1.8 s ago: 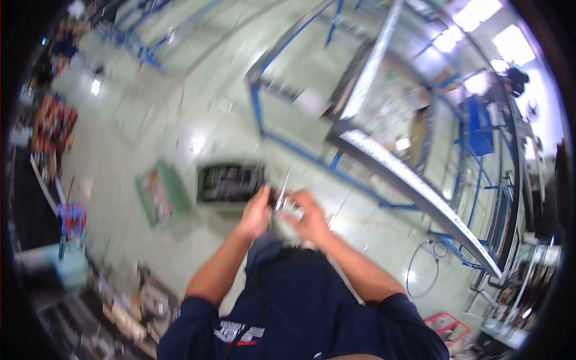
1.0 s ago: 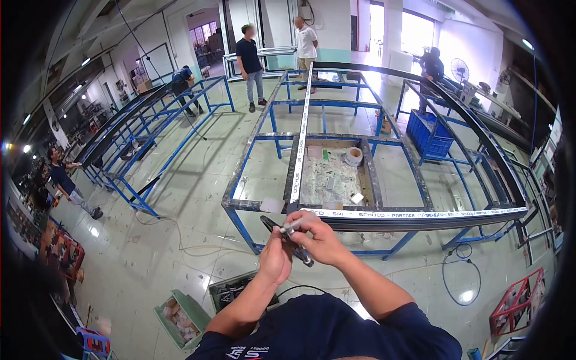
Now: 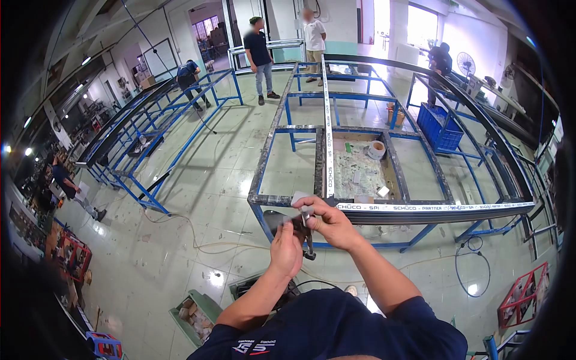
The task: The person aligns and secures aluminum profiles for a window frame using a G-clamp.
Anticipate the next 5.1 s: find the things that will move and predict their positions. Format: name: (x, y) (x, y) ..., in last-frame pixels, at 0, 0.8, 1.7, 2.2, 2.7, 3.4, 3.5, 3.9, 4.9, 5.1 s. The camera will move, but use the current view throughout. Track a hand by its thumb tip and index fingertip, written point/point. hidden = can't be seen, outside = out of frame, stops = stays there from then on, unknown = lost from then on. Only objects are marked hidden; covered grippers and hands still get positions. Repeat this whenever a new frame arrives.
black G-clamp with steel screw: (293, 226) (282, 226) (285, 227) (290, 227) (290, 218) (285, 221) (283, 222) (282, 225) (282, 229) (281, 231)
left hand: (285, 218)/(298, 216) (287, 222)/(297, 219) (298, 242)/(293, 219) (307, 241)/(297, 219) (301, 241)/(294, 212) (291, 224)/(299, 230) (287, 225)/(297, 232) (287, 228)/(297, 234) stops
right hand: (302, 229)/(305, 217) (305, 221)/(296, 207) (297, 228)/(294, 216) (301, 231)/(304, 217) (301, 203)/(298, 199) (307, 185)/(311, 171) (310, 213)/(320, 203) (314, 209)/(319, 210) (302, 214)/(305, 220) (304, 212)/(314, 210)

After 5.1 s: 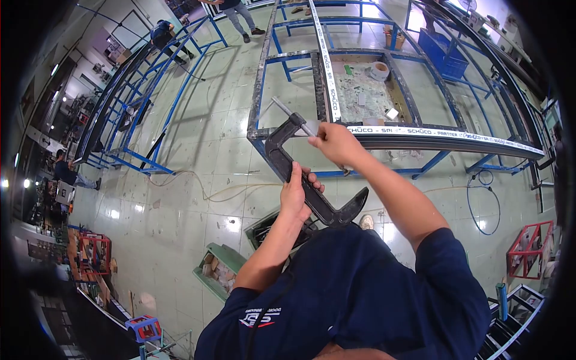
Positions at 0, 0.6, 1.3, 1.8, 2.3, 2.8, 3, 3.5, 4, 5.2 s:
black G-clamp with steel screw: (288, 165) (290, 164) (294, 163) (290, 164) (293, 168) (289, 168) (287, 168) (287, 168) (288, 168) (303, 160)
left hand: (293, 162)/(306, 171) (297, 166)/(308, 175) (303, 169)/(311, 177) (304, 169)/(311, 177) (302, 174)/(309, 180) (299, 173)/(307, 179) (298, 172)/(306, 179) (298, 175)/(306, 180) (300, 175)/(308, 180) (303, 187)/(301, 197)
right hand: (311, 140)/(322, 137) (312, 144)/(319, 137) (317, 150)/(319, 142) (310, 152)/(329, 122) (327, 136)/(315, 126) (318, 141)/(323, 146) (317, 142)/(317, 145) (317, 140)/(320, 147) (320, 136)/(321, 148) (311, 109)/(326, 104)

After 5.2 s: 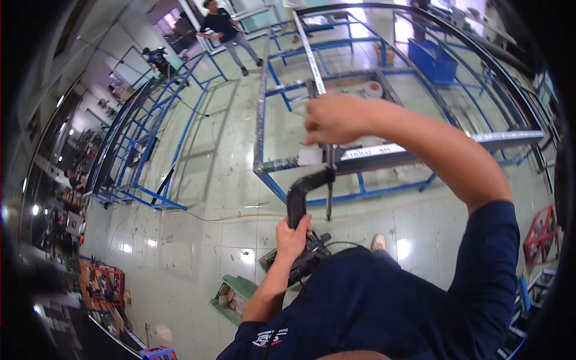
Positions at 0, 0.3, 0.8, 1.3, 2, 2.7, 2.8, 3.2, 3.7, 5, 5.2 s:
black G-clamp with steel screw: (304, 189) (301, 197) (302, 208) (308, 205) (303, 203) (298, 209) (302, 212) (300, 214) (300, 216) (311, 215) (319, 215)
left hand: (308, 214)/(308, 224) (295, 222)/(289, 228) (289, 227)/(283, 227) (294, 225)/(287, 221) (284, 228)/(279, 223) (280, 233)/(274, 231) (285, 234)/(279, 230) (284, 235)/(276, 231) (285, 239)/(277, 235) (291, 237)/(282, 233) (297, 239)/(288, 234)
right hand: (305, 142)/(319, 135) (350, 146)/(353, 143) (355, 160)/(356, 161) (355, 143)/(348, 152) (357, 152)/(348, 159) (361, 193)/(353, 174) (361, 176)/(352, 159) (383, 182)/(355, 180) (385, 171)/(360, 167) (392, 169)/(366, 163) (387, 181)/(358, 185)

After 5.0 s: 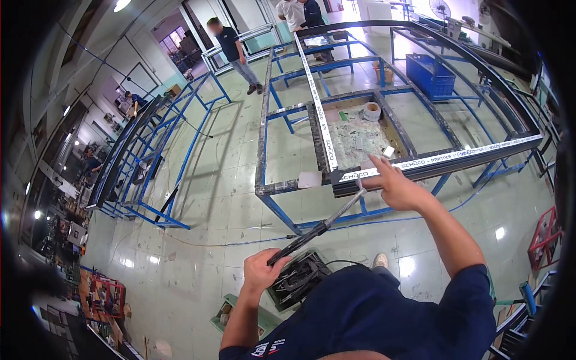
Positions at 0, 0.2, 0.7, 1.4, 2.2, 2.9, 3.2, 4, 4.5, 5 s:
black G-clamp with steel screw: (308, 237) (315, 237) (315, 239) (320, 242) (295, 204) (311, 188) (317, 184) stops
left hand: (289, 257)/(281, 253) (294, 259)/(286, 254) (295, 260)/(286, 255) (292, 265)/(288, 253) (297, 229)/(298, 236) (323, 201)/(320, 205) (327, 199)/(324, 203) (327, 197)/(325, 203) (326, 198)/(323, 203) (324, 200)/(322, 205)
right hand: (386, 190)/(360, 186) (379, 203)/(350, 208) (398, 215)/(369, 222) (399, 193)/(368, 190) (375, 174)/(356, 154) (314, 162)/(315, 161) (318, 160)/(318, 158) (317, 158)/(323, 152) (320, 149)/(322, 143) (321, 144)/(320, 137)

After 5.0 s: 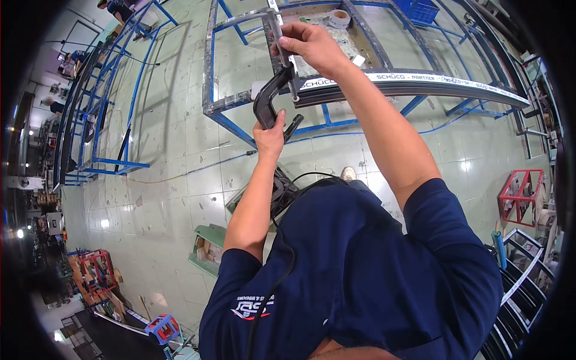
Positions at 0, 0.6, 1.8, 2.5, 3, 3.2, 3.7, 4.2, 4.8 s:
black G-clamp with steel screw: (273, 90) (267, 95) (268, 98) (263, 98) (265, 101) (267, 101) (266, 105) (246, 117) (241, 124)
left hand: (283, 112)/(281, 118) (279, 116)/(278, 122) (282, 119)/(281, 126) (278, 119)/(277, 130) (279, 121)/(276, 132) (279, 124)/(276, 132) (279, 126)/(276, 131) (262, 134)/(259, 138) (264, 136)/(261, 139)
right hand: (275, 42)/(273, 35) (268, 48)/(276, 45) (269, 32)/(272, 29) (265, 36)/(266, 30) (271, 27)/(269, 24) (264, 23)/(265, 20) (271, 27)/(267, 19) (366, 34)/(370, 29) (345, 84)/(332, 69)

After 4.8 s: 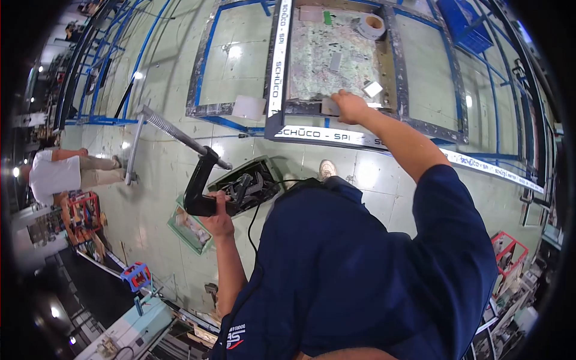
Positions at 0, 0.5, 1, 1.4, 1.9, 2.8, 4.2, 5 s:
black G-clamp with steel screw: (200, 175) (185, 174) (160, 191) (164, 175) (194, 154) (256, 130) (262, 130) (266, 128)
light grey square pad: (249, 107) (249, 107) (242, 108) (232, 124) (294, 157) (285, 147) (290, 147) (292, 148)
left hand: (220, 192)/(217, 194) (200, 187)/(199, 190) (177, 201)/(176, 203) (181, 190)/(178, 191) (202, 175)/(199, 175) (252, 148)/(252, 146) (253, 148)/(252, 147) (257, 144)/(255, 144)
right hand: (342, 121)/(334, 98) (341, 123)/(336, 98) (245, 118)/(244, 98) (234, 145)/(240, 118) (282, 175)/(297, 156) (288, 146)/(290, 139) (286, 145)/(299, 142) (289, 145)/(303, 143)

